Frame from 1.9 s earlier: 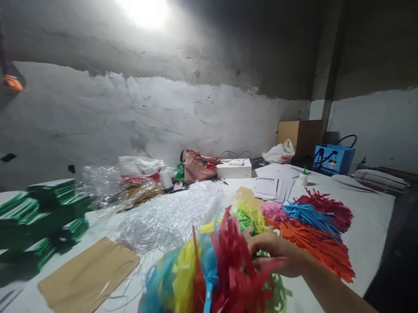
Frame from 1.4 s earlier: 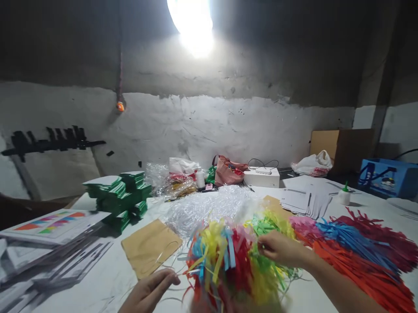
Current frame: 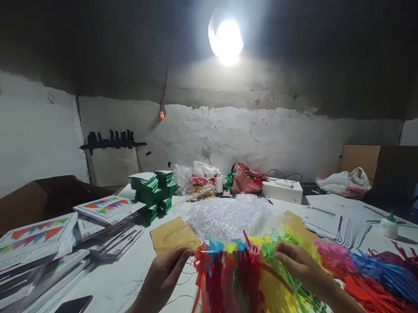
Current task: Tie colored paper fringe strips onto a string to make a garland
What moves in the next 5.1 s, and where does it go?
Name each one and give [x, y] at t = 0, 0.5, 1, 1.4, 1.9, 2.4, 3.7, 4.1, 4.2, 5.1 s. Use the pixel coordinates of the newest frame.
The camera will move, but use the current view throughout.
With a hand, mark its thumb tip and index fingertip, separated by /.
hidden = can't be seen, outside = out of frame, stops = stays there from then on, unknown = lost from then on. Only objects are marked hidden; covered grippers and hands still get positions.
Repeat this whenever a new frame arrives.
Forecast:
multicolored paper fringe garland on white string: [236, 278] [243, 283] [230, 291] [241, 308] [254, 295] [255, 294] [174, 256] [239, 305] outside [234, 304]
left hand: [190, 252]/[192, 257] [191, 262]/[192, 269] [185, 275]/[191, 288] [254, 258]/[251, 268] [263, 312]/[268, 300] [245, 310]/[246, 275] unknown
right hand: [278, 250]/[282, 260] [282, 251]/[286, 260] [291, 303]/[287, 306] [254, 273]/[246, 278] [259, 259]/[256, 268] [263, 274]/[266, 280] [373, 240]/[373, 241] [253, 284]/[248, 267] [238, 289]/[236, 295] [232, 312]/outside

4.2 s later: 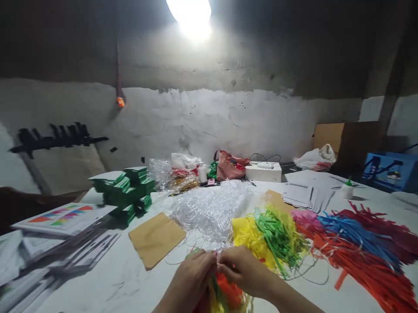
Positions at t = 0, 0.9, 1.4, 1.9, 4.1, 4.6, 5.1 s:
multicolored paper fringe garland on white string: [222, 291] [215, 284] [215, 289] [227, 277] [211, 293] [216, 295] [216, 298]
left hand: [214, 262]/[215, 274] [216, 310]/[208, 251] [221, 312]/[216, 260] [189, 301]/[191, 285] unknown
right hand: [218, 271]/[216, 277] [212, 293]/[215, 295] [209, 297]/[214, 299] [223, 255]/[232, 268] [221, 265]/[226, 276] [212, 288]/[214, 294] [219, 277]/[221, 285]

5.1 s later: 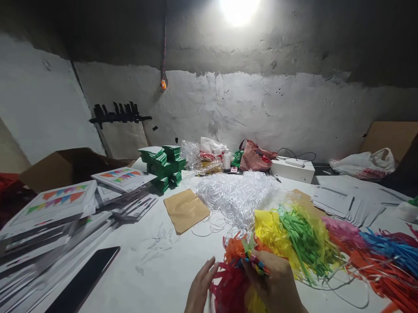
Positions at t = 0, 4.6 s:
multicolored paper fringe garland on white string: [242, 278] [234, 301]
left hand: [214, 288]/[216, 267] outside/[231, 307]
right hand: [247, 261]/[248, 269] [247, 272]/[246, 278]

